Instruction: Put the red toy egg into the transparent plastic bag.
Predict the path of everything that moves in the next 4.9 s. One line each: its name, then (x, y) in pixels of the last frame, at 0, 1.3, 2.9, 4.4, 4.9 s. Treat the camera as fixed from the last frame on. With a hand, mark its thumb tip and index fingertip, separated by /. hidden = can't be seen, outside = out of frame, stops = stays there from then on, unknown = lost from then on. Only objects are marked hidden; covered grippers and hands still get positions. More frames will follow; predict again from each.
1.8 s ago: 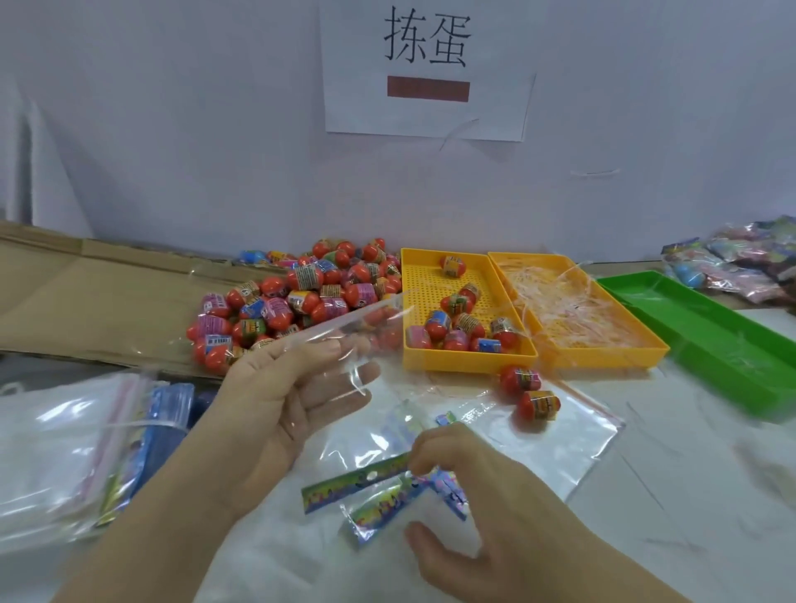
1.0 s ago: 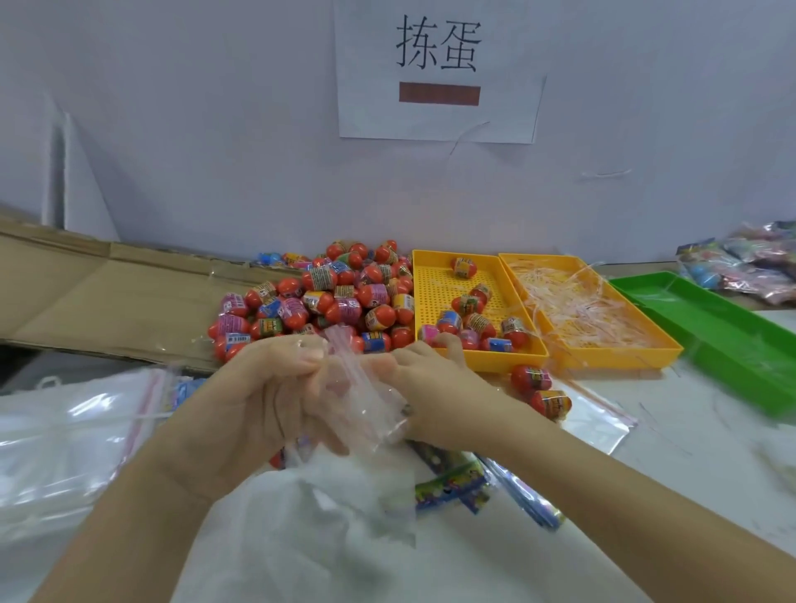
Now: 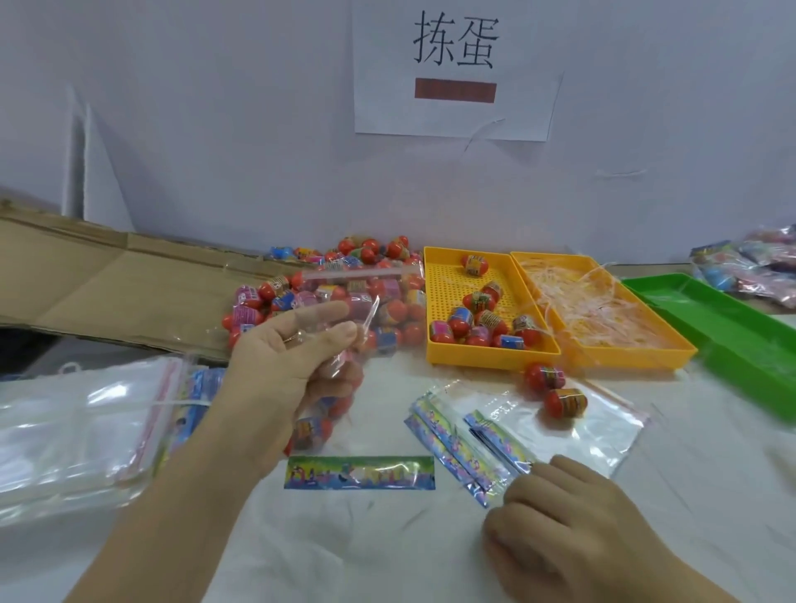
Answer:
clear plastic bag with colorful header: (361, 377) (344, 373) (408, 314) (384, 331) (393, 352)
red toy egg with tan label: hidden hidden (416, 346) (443, 294) (410, 331)
left hand: (353, 334)/(350, 312) (350, 329)/(353, 308) (424, 395)/(398, 292) (407, 355)/(391, 334) (430, 375)/(414, 318)
right hand: (485, 512)/(497, 525) (438, 343)/(420, 324) (415, 335)/(366, 322) (444, 308)/(456, 265) (412, 353)/(423, 306)

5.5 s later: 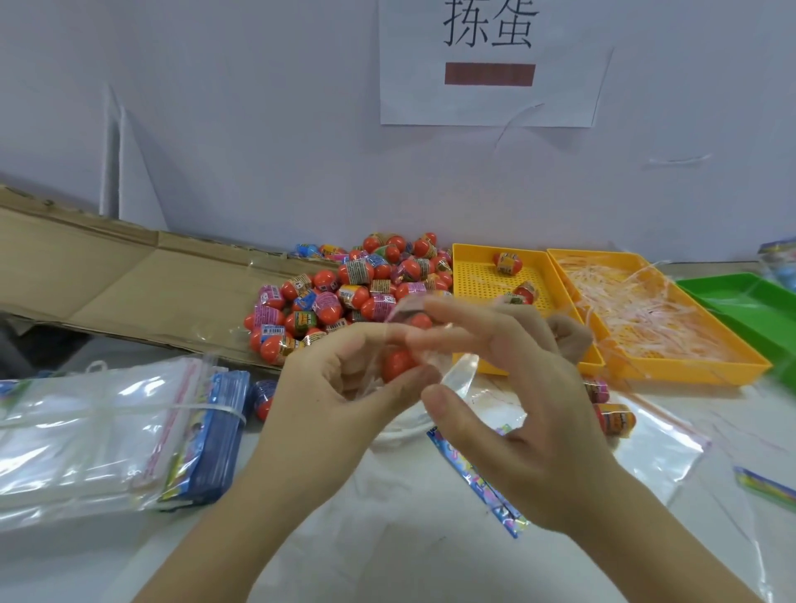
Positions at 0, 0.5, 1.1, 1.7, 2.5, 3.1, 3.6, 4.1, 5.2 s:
clear plastic bag with colorful header: (420, 370) (412, 358) (428, 344) (333, 308) (383, 305) (382, 307) (327, 305) (340, 298) (394, 327)
red toy egg with tan label: (403, 356) (399, 377) (410, 359) (332, 343) (346, 350) (340, 357) (334, 363) (347, 362) (373, 393)
red toy egg with blue label: hidden hidden hidden hidden (430, 192) (373, 299) (299, 322) (325, 326) (379, 354)
red toy egg with orange label: hidden hidden hidden hidden (411, 344) (411, 344) (411, 344) (428, 225) (415, 324)
left hand: (439, 381)/(438, 335) (405, 341)/(406, 339) (437, 362)/(432, 349) (319, 295)/(338, 312) (394, 355)/(373, 294) (408, 332)/(398, 302) (326, 296)/(339, 298) (338, 307)/(351, 291) (401, 344)/(395, 308)
right hand: (429, 380)/(422, 298) (389, 427)/(382, 372) (418, 378)/(408, 351) (426, 340)/(430, 301) (436, 200)/(439, 162) (371, 299)/(368, 289) (429, 256)/(414, 228) (436, 247)/(454, 194) (423, 265)/(403, 170)

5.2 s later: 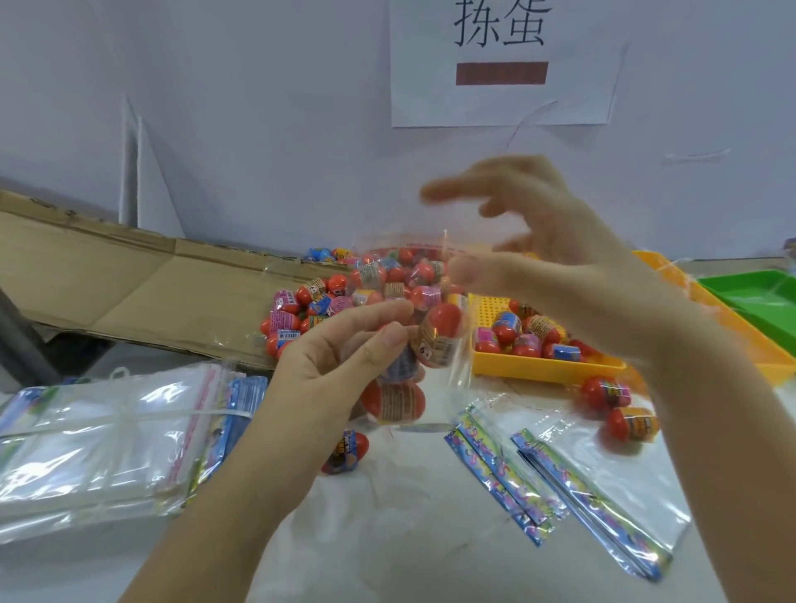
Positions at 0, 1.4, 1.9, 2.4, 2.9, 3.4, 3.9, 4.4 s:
clear plastic bag with colorful header: (413, 333) (341, 323) (385, 326) (400, 336) (403, 339) (393, 326) (373, 310) (385, 310)
red toy egg with tan label: (393, 400) (337, 385) hidden hidden hidden hidden (366, 391) (375, 377)
red toy egg with blue label: (398, 361) (314, 331) (357, 356) (375, 366) (383, 368) (361, 359) (343, 343) (366, 340)
red toy egg with orange label: (439, 333) (375, 359) hidden hidden hidden (412, 392) (403, 367) (412, 350)
red toy egg with brown label: hidden (454, 340) (439, 212) (419, 271) (425, 299) (412, 330) (399, 315) (413, 312)
left hand: (421, 351)/(413, 314) (369, 344)/(364, 296) (416, 368)/(391, 298) (441, 401)/(413, 314) (447, 403)/(409, 305) (439, 386)/(408, 305) (417, 345)/(383, 275) (328, 293)/(350, 278)
right hand: (445, 273)/(422, 176) (445, 342)/(448, 310) (458, 179)/(433, 177) (416, 253)/(403, 248) (425, 286)/(414, 290) (417, 264)/(404, 293) (388, 277)/(417, 191) (418, 271)/(424, 282)

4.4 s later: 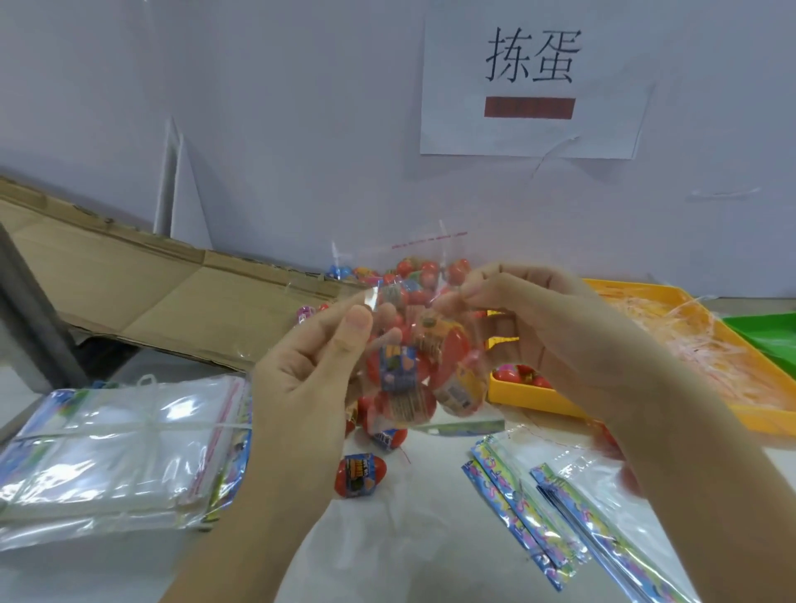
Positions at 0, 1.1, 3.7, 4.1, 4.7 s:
clear plastic bag with colorful header: (417, 338) (411, 364) (372, 390) (410, 392) (435, 384)
red toy egg with tan label: (404, 404) (398, 425) (360, 441) (385, 446) (410, 434)
red toy egg with blue label: (397, 367) (390, 381) (368, 401) (395, 403) (411, 392)
red toy egg with orange label: (460, 388) (451, 402) (407, 431) (440, 440) (462, 427)
red toy egg with brown label: (442, 341) (427, 348) (404, 378) (438, 379) (455, 373)
left hand: (366, 320)/(382, 303) (341, 316)/(345, 287) (337, 326)/(348, 310) (354, 330)/(365, 300) (394, 363)/(405, 352)
right hand: (451, 301)/(457, 313) (440, 309)/(448, 309) (761, 382)/(718, 392) (476, 354)/(462, 298) (466, 360)/(446, 346)

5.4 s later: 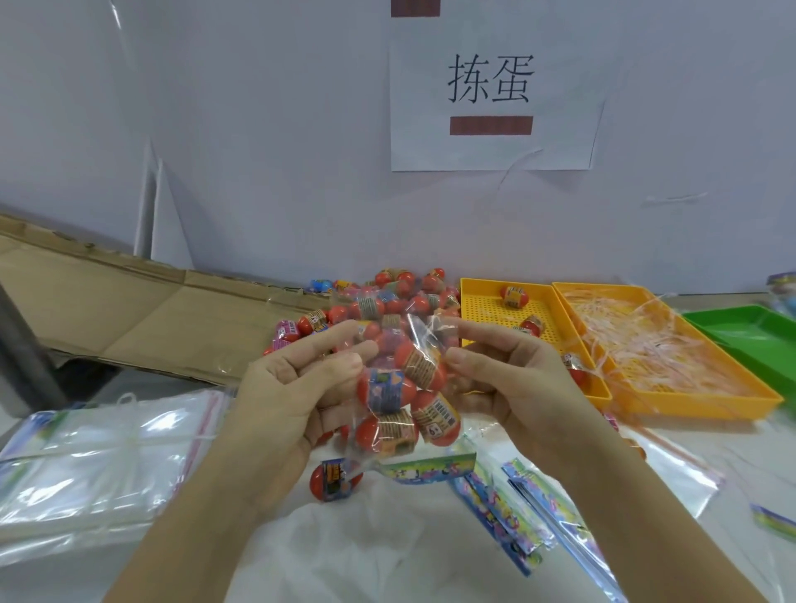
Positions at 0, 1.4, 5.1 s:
clear plastic bag with colorful header: (404, 388) (420, 433) hidden
red toy egg with tan label: (387, 434) (393, 457) hidden
red toy egg with blue label: (387, 390) (397, 410) hidden
red toy egg with orange label: (435, 418) (449, 452) hidden
red toy egg with brown label: (420, 367) (443, 396) hidden
left hand: (354, 364)/(365, 331) (368, 378)/(390, 370) (425, 390)/(458, 432)
right hand: (448, 366)/(432, 332) (461, 379)/(449, 353) (767, 330)/(759, 330)

